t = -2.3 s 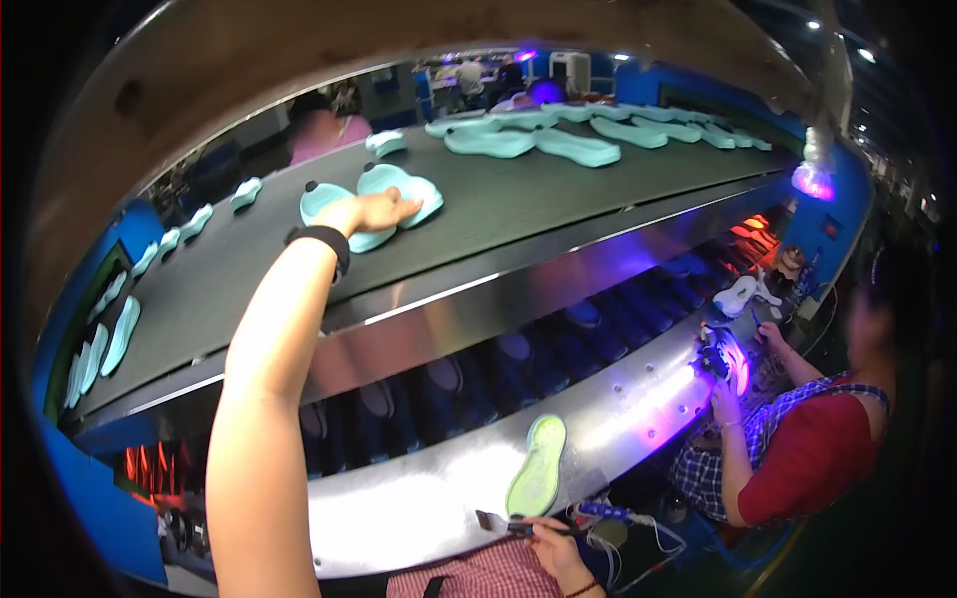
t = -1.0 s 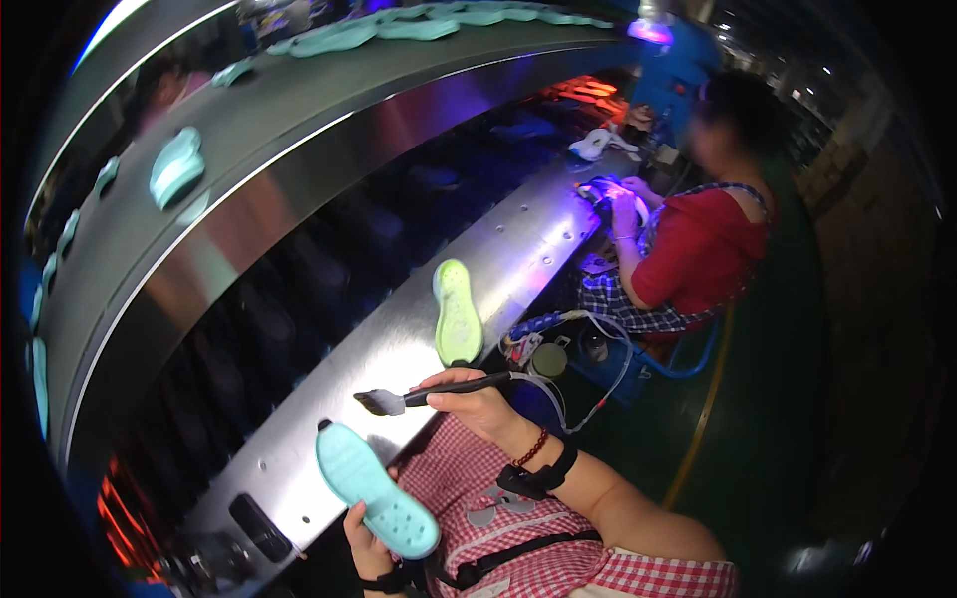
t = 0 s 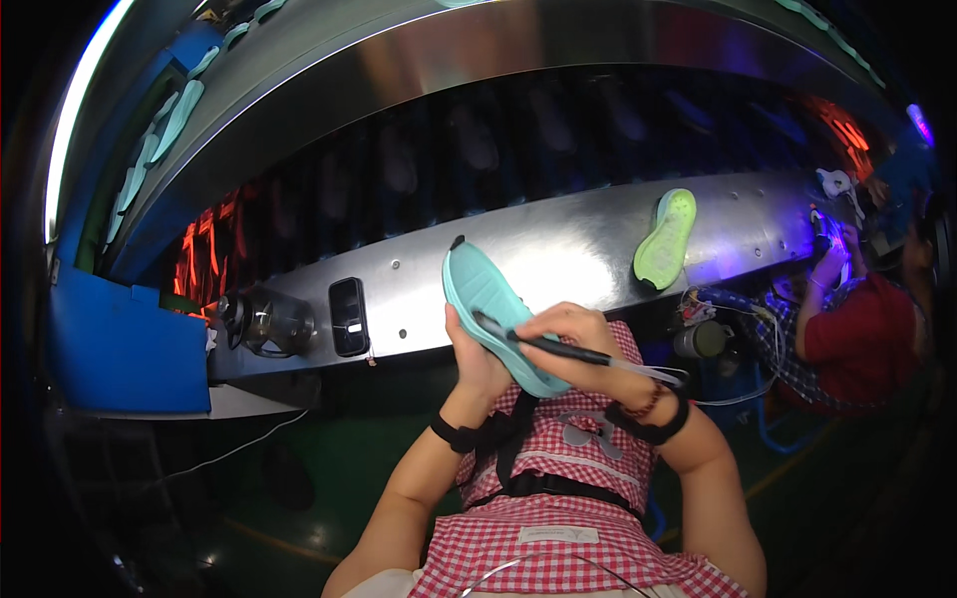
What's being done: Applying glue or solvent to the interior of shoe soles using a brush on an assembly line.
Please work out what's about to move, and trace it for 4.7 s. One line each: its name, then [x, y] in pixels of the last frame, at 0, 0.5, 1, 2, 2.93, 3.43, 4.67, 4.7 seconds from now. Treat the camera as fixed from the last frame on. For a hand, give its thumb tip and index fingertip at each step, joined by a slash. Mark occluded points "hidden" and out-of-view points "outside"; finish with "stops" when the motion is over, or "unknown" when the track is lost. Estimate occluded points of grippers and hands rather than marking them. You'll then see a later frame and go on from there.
black-handled glue brush: [546, 344] [562, 359] [575, 362] [571, 341] [607, 383] [629, 376] [584, 350] [575, 366]
turquoise shoe sole: [498, 317] [505, 334] [453, 304] [489, 251] [543, 345] [505, 331] [485, 316] [481, 311]
left hand: [444, 306]/[498, 286] [430, 313]/[503, 283] [378, 307]/[439, 255] [434, 312]/[494, 275] [477, 329]/[524, 335] [400, 344]/[464, 330] [410, 301]/[494, 266] [410, 300]/[495, 265]
right hand: [530, 351]/[524, 333] [536, 381]/[521, 361] [553, 378]/[541, 360] [578, 349]/[565, 329] [613, 409]/[592, 394] [619, 399]/[606, 382] [559, 372]/[551, 347] [551, 374]/[544, 351]

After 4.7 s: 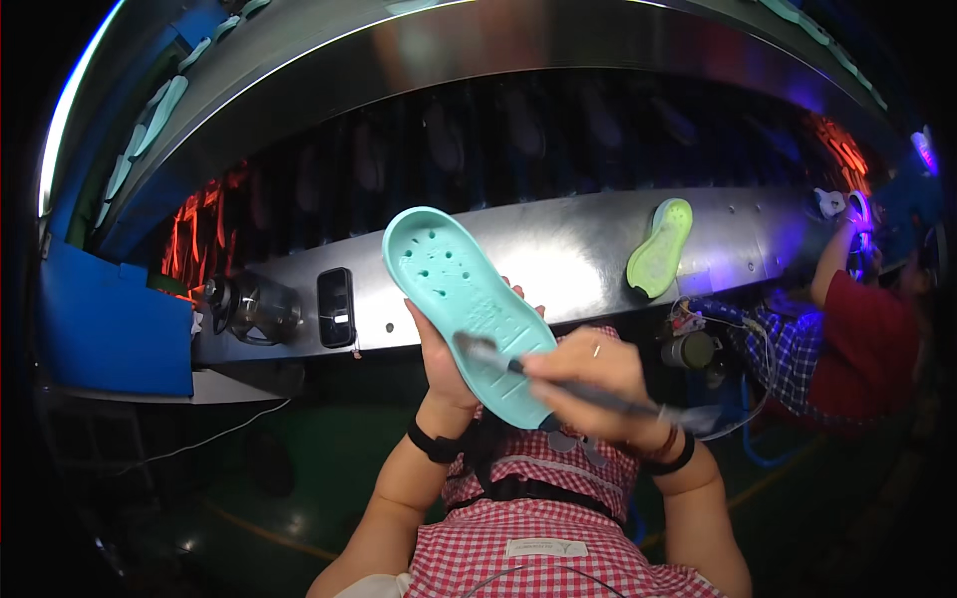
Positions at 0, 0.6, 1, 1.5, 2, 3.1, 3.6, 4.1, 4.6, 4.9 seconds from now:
black-handled glue brush: [565, 383] [578, 393] [560, 358] [571, 360] [569, 408] [599, 358] [572, 328] [571, 314] [552, 338] [636, 300]
turquoise shoe sole: [471, 317] [425, 293] [462, 265] [471, 255] [519, 278] [498, 326] [526, 302] [506, 302] [490, 308] [440, 294]
left hand: [399, 302]/[488, 270] [344, 294]/[433, 239] [389, 318]/[468, 266] [408, 312]/[470, 266] [439, 298]/[494, 286] [461, 318]/[499, 300] [479, 311]/[517, 300] [464, 313]/[497, 298] [448, 320]/[486, 306] [378, 325]/[425, 288]
right hand: [540, 389]/[534, 366] [564, 406]/[557, 385] [559, 372]/[548, 352] [557, 376]/[550, 349] [560, 426]/[552, 410] [598, 375]/[576, 355] [567, 328]/[555, 320] [560, 311]/[555, 295] [560, 333]/[551, 319] [683, 306]/[662, 290]

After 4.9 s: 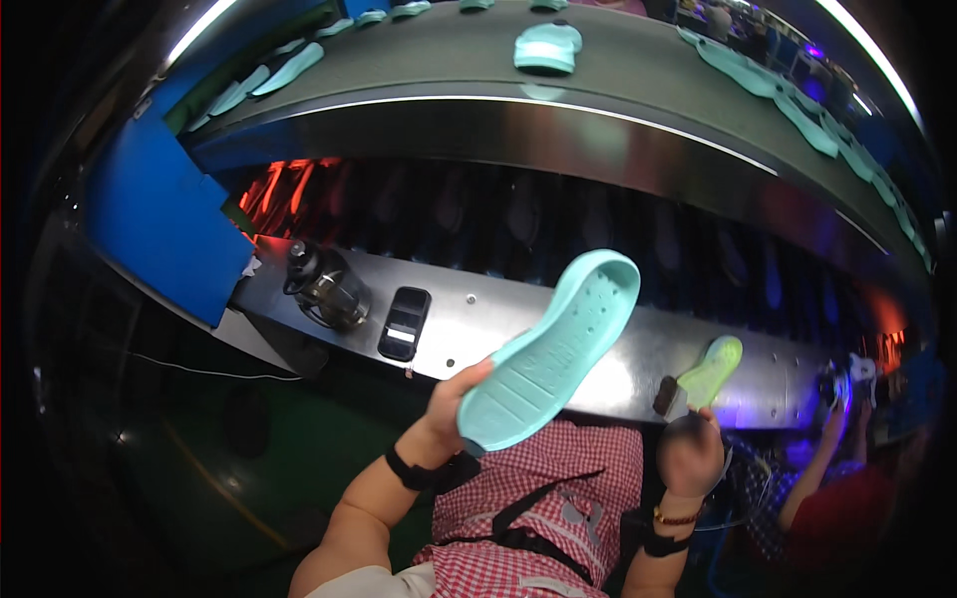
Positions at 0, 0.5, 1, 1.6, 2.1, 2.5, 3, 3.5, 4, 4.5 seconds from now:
black-handled glue brush: [680, 411] [671, 407] [670, 429] [623, 413] [605, 381] [616, 455] [612, 459] [628, 439] [615, 449] [617, 502]
turquoise shoe sole: [547, 356] [338, 65] stops
turquoise shoe sole: [547, 48] [547, 48] [502, 83] [561, 418] [565, 416] [543, 402] [540, 383] [524, 354] [585, 345] [606, 426]
left hand: [482, 362]/[531, 346] [434, 37]/[429, 46] [418, 70]/[420, 61] [501, 370]/[572, 389] [515, 379]/[570, 381] [489, 360]/[559, 365] [470, 350]/[540, 336] [427, 336]/[516, 304] [520, 378]/[581, 367] [560, 417]/[584, 421]
right hand: [715, 426]/[705, 408] [678, 418]/[678, 398] [673, 435]/[677, 420] [624, 414]/[620, 399] [593, 382]/[592, 369] [594, 466]/[586, 451] [584, 469]/[582, 448] [610, 455]/[611, 433] [610, 454]/[606, 436] [604, 516]/[595, 500]

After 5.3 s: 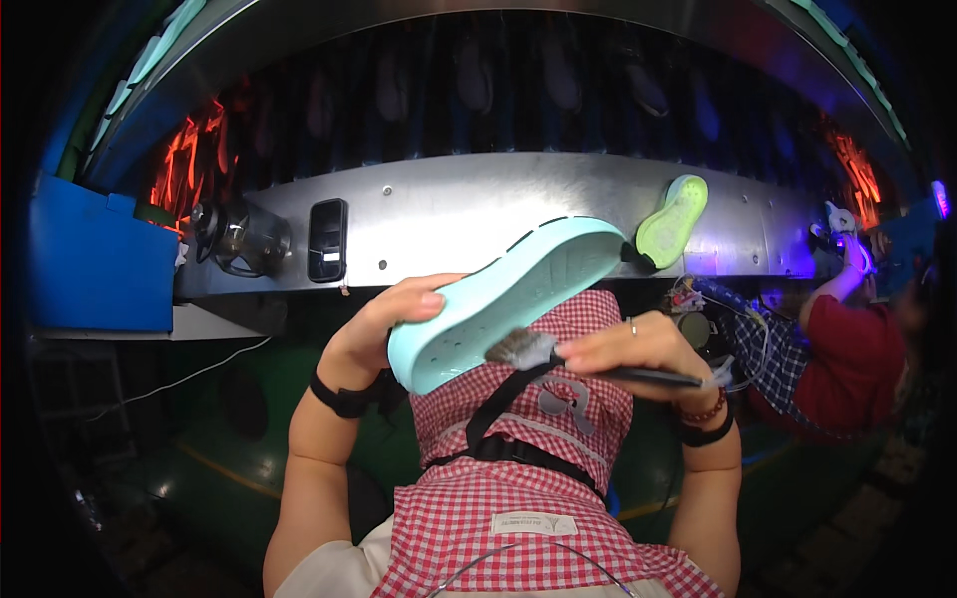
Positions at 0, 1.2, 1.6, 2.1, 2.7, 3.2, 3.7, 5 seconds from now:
black-handled glue brush: [595, 363] [556, 351] [581, 363] [569, 323] [574, 322] [582, 384] [609, 390] [551, 297]
turquoise shoe sole: [505, 302] [460, 276] [423, 256] [426, 222] [483, 191] [517, 226] [528, 317] [488, 281]
left hand: [436, 299]/[488, 285] [374, 243]/[477, 213] [319, 241]/[430, 191] [352, 205]/[446, 174] [410, 233]/[475, 201] [430, 232]/[498, 226] [496, 300]/[524, 296] [455, 279]/[490, 273]
right hand: [596, 384]/[582, 366] [519, 356]/[510, 331] [568, 381]/[558, 352] [573, 333]/[558, 312] [555, 337]/[544, 305] [559, 407]/[548, 387] [595, 397]/[570, 389] [536, 295]/[536, 274]

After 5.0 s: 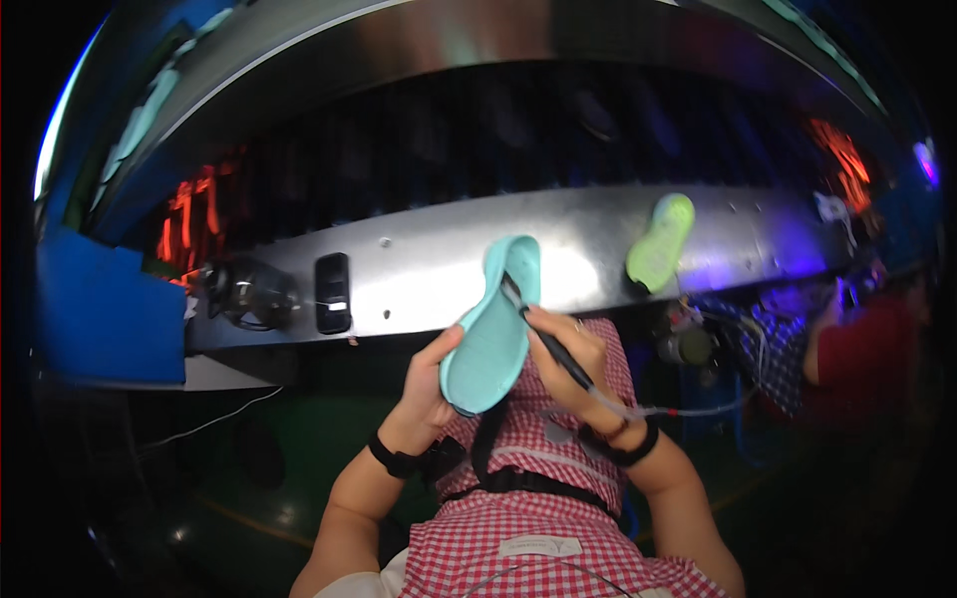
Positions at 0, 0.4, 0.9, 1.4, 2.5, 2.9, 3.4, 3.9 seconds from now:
black-handled glue brush: [549, 338] [641, 316] [640, 297] [632, 297] [624, 307] [623, 304] [644, 289] [587, 314]
turquoise shoe sole: [490, 326] [333, 157] [183, 70] stops
turquoise shoe sole: hidden outside outside outside outside outside [345, 12] [472, 309]
left hand: [458, 328]/[492, 319] [216, 210]/[287, 159] [215, 12]/[225, 9] outside outside outside [283, 37]/[282, 37] [428, 298]/[497, 289]
right hand: [535, 337]/[533, 318] [677, 329]/[664, 308] [656, 304]/[646, 288] [646, 300]/[638, 289] [634, 309]/[626, 300] [638, 308]/[630, 298] [645, 298]/[646, 279] [592, 322]/[586, 302]

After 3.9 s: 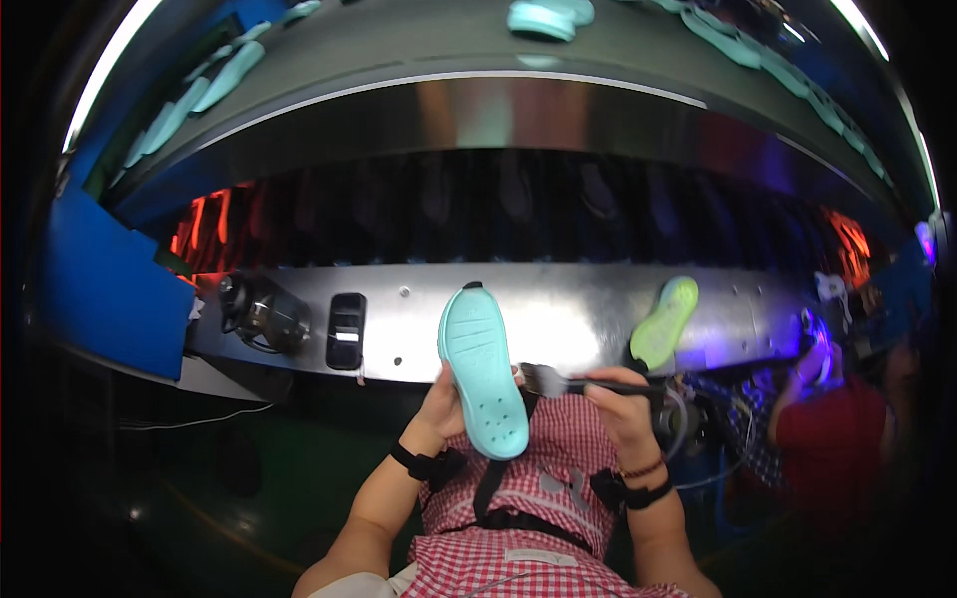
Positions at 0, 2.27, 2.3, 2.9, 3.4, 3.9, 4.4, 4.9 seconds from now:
black-handled glue brush: [586, 386] [579, 425] [583, 440] [577, 467] [583, 467] [594, 434] [566, 423] [578, 460]
turquoise shoe sole: [483, 371] [455, 342] [452, 345] [535, 332] [549, 419] [521, 410] [498, 410] [472, 395]
left hand: [443, 355]/[506, 353] [364, 343]/[453, 300] [361, 344]/[450, 300] [451, 362]/[507, 350] [514, 402]/[539, 401] [434, 393]/[483, 395] [442, 360]/[521, 364] [402, 365]/[478, 345]
right hand: [590, 393]/[587, 375] [567, 448]/[562, 426] [565, 452]/[560, 431] [567, 488]/[555, 469] [585, 481]/[569, 470] [592, 454]/[583, 438] [549, 432]/[546, 414] [558, 472]/[552, 457]

